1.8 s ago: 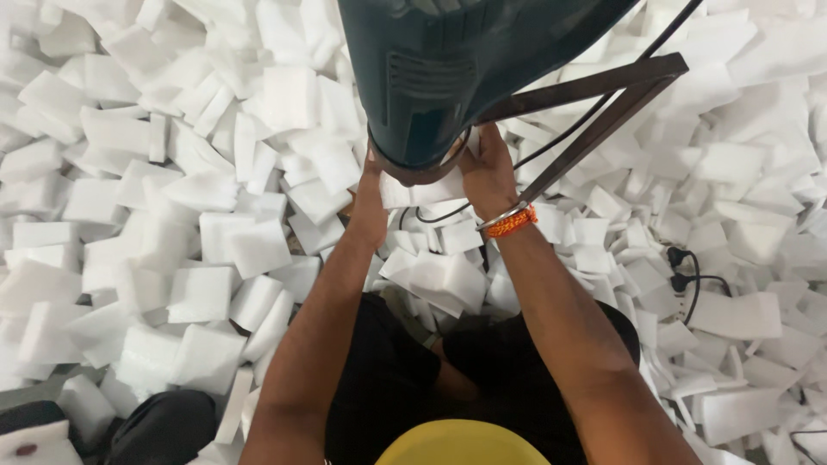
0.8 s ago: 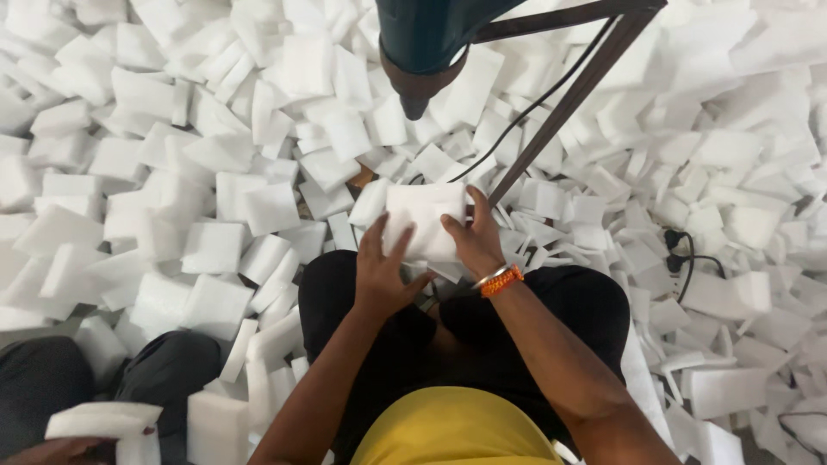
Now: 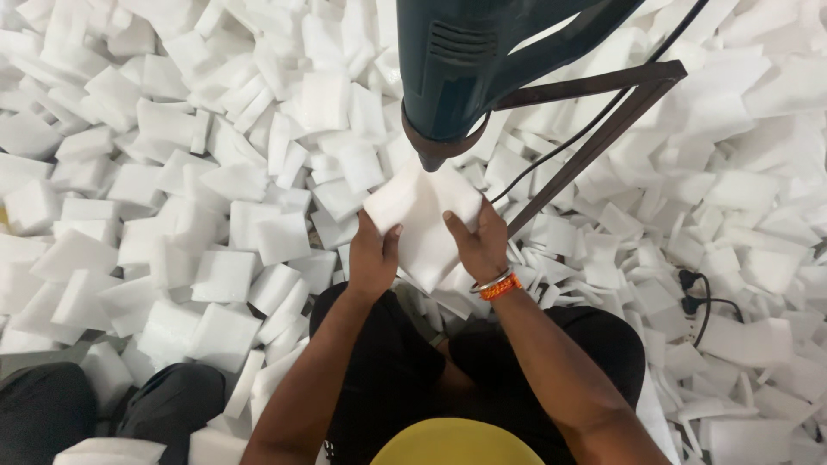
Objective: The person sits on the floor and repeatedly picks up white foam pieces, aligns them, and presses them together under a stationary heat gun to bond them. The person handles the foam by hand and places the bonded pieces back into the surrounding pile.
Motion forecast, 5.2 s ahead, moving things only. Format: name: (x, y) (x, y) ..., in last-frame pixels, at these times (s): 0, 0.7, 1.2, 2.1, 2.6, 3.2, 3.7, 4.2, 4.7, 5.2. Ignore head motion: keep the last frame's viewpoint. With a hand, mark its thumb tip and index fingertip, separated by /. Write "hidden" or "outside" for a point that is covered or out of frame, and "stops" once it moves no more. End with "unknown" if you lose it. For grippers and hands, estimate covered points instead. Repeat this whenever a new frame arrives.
white foam corner piece: (424, 222) (132, 211) hidden hidden hidden hidden hidden hidden hidden hidden
L-shaped white foam piece: hidden (442, 277) (442, 277) (442, 277) (440, 283) (467, 269) (496, 287) (481, 291) (473, 277) (457, 216)
flat white foam block: (273, 288) (273, 288) (273, 288) (273, 288) (272, 281) (421, 275) (390, 278) (431, 294) (428, 273) (412, 212)
left hand: (396, 227)/(376, 203) (79, 231)/(49, 236) outside (312, 288)/(291, 275) (297, 305)/(272, 298) (417, 280)/(414, 273) (392, 271)/(361, 247) (425, 279)/(418, 244) (442, 279)/(423, 237) (402, 199)/(431, 201)
right hand: (446, 215)/(460, 194) (426, 262)/(429, 246) (456, 273)/(455, 263) (454, 283)/(475, 251) (451, 302)/(460, 276) (475, 287)/(499, 249) (505, 292)/(540, 247) (487, 300)/(522, 251) (487, 296)/(514, 251) (477, 213)/(483, 186)

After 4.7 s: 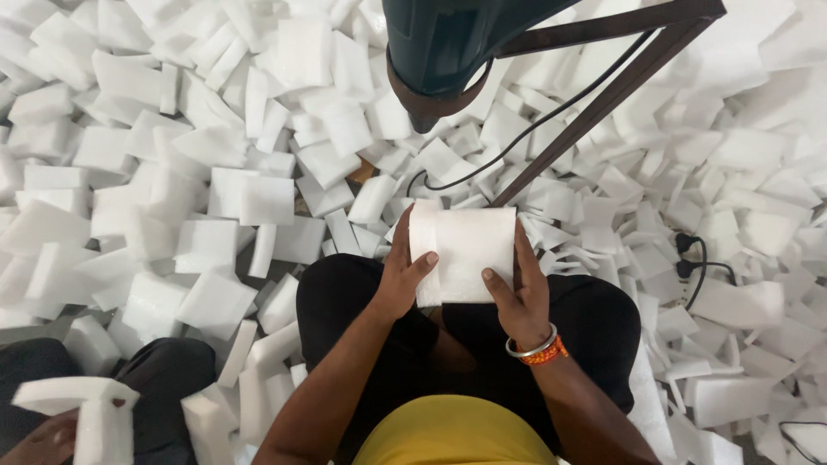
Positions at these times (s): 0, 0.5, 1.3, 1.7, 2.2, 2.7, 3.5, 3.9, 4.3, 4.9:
L-shaped white foam piece: (476, 254) (456, 186) (460, 197) (451, 253) (461, 256) (449, 235) (445, 147) (434, 153) (429, 245) (464, 269)
flat white foam block: (425, 252) (406, 181) (413, 197) (405, 270) (405, 258) (402, 247) (395, 134) (392, 141) (391, 256) (415, 278)
left hand: (438, 254)/(417, 207) (394, 166)/(426, 167) (391, 173)/(402, 155) (385, 224)/(397, 199) (425, 286)/(380, 194) (407, 235)/(386, 199) (384, 100)/(376, 84) (380, 124)/(370, 97) (385, 228)/(376, 199) (155, 194)/(50, 161)
right hand: (486, 271)/(516, 222) (476, 181)/(482, 151) (466, 206)/(499, 160) (457, 248)/(485, 195) (485, 233)/(490, 194) (455, 239)/(483, 183) (474, 94)/(470, 76) (456, 121)/(459, 89) (443, 222)/(445, 196) (479, 237)/(479, 212)

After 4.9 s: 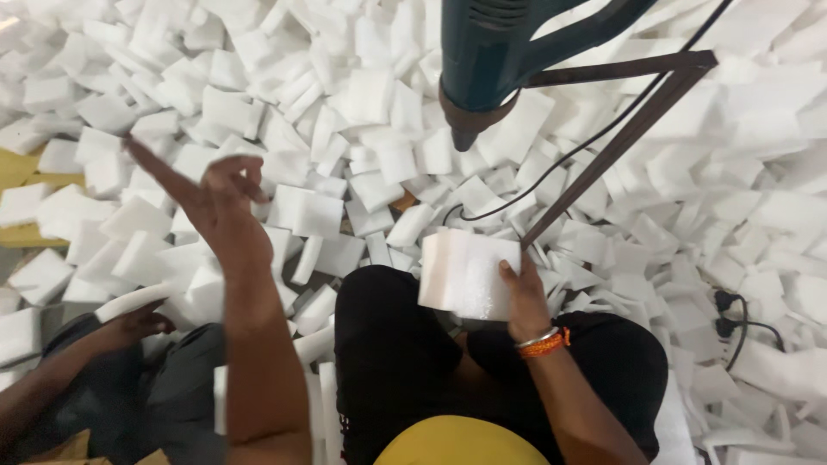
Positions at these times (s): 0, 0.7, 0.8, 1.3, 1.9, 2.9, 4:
L-shaped white foam piece: (481, 275) (478, 254) (472, 260) (461, 203) (361, 237) hidden hidden
flat white foam block: (437, 270) (457, 248) (451, 255) (428, 191) (337, 233) hidden hidden
left hand: (260, 185)/(202, 154) (450, 296)/(454, 252) (438, 261)/(422, 235) (416, 206)/(408, 192) (320, 227)/(296, 210) (392, 172)/(378, 140) (366, 254)/(362, 247)
right hand: (501, 262)/(504, 243) (497, 277)/(520, 242) (507, 273)/(516, 240) (500, 201)/(525, 174) (450, 254)/(454, 237) (517, 317)/(525, 303) (586, 271)/(594, 263)

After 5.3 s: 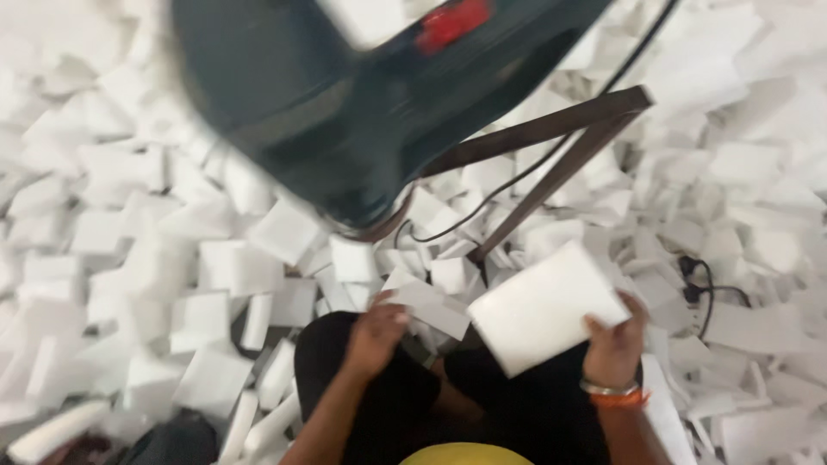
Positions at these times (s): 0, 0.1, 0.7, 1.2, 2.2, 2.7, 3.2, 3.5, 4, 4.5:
L-shaped white foam piece: (562, 304) (530, 319) (510, 335) (572, 309) (519, 351) (439, 340) (560, 310) (558, 326) (553, 357) (457, 304)
flat white foam block: (353, 257) (353, 257) (353, 257) (345, 257) (349, 232) (385, 363) (405, 378) (407, 351) (396, 337) (397, 329)
L-shaped white foam piece: (512, 329) (479, 347) (420, 335) (447, 354) stops
left hand: (398, 323)/(392, 309) (424, 328)/(416, 304) (452, 357)/(431, 327) (390, 267)/(366, 237) (360, 259)/(357, 240) (399, 357)/(390, 315) (410, 381)/(393, 320) (401, 351)/(395, 310) (396, 335)/(384, 292) (413, 323)/(388, 256)
right hand: (586, 321)/(619, 298) (550, 335)/(577, 310) (505, 351)/(519, 325) (600, 299)/(600, 285) (560, 330)/(547, 319) (454, 366)/(473, 303) (572, 315)/(568, 254) unknown

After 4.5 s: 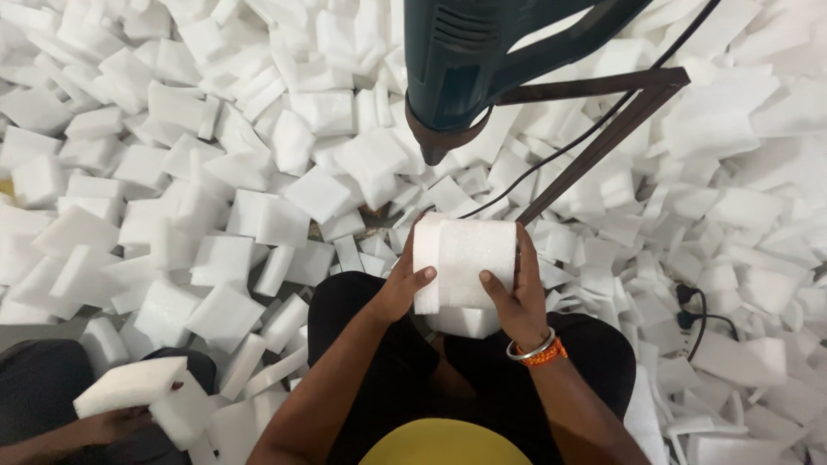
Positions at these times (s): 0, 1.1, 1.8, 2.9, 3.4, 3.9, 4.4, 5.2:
L-shaped white foam piece: (478, 262) (457, 209) (450, 230) (463, 245) (448, 186) (439, 220) (478, 290) (439, 248)
flat white foam block: (428, 264) (406, 185) (405, 226) (419, 246) (402, 170) (398, 219) (443, 295) (398, 232)
left hand: (439, 267)/(421, 215) (401, 158)/(417, 152) (395, 211)/(407, 194) (421, 252)/(408, 212) (387, 142)/(391, 118) (395, 221)/(391, 192) (376, 285)/(360, 237) (400, 230)/(388, 212)
right hand: (483, 272)/(515, 226) (483, 179)/(483, 158) (461, 221)/(474, 190) (486, 232)/(492, 206) (485, 135)/(480, 124) (456, 207)/(467, 186) (501, 282)/(496, 270) (461, 234)/(475, 206)

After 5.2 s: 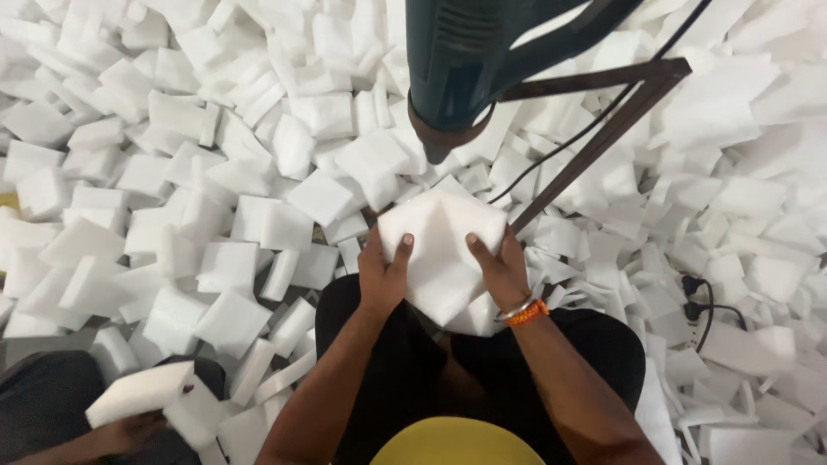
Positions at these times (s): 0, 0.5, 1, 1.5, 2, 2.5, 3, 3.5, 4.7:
L-shaped white foam piece: (447, 252) (439, 221) (436, 259) (330, 301) hidden hidden hidden hidden hidden
flat white foam block: (408, 235) (395, 201) (398, 241) (296, 291) hidden hidden hidden hidden hidden
L-shaped white foam piece: (478, 316) (478, 316) (478, 316) (478, 316) (478, 316) (473, 307) (525, 264) (525, 271) (717, 267)
flat white foam block: (319, 196) (319, 196) (319, 196) (319, 196) (319, 196) (319, 196) (319, 196) (319, 196) (451, 300)
left hand: (409, 235)/(396, 218) (392, 193)/(384, 178) (402, 258)/(390, 233) (282, 295)/(248, 271) (84, 282)/(21, 241) (307, 329)/(290, 320) (325, 315)/(319, 301) (326, 247)/(303, 238) (429, 313)/(423, 280)
right hand: (468, 238)/(480, 211) (479, 188)/(478, 173) (452, 241)/(461, 220) (457, 300)/(462, 276) (483, 277)/(489, 259) (477, 332)/(481, 300) (540, 290)/(558, 280) (538, 301)/(549, 295) (690, 297)/(708, 282)

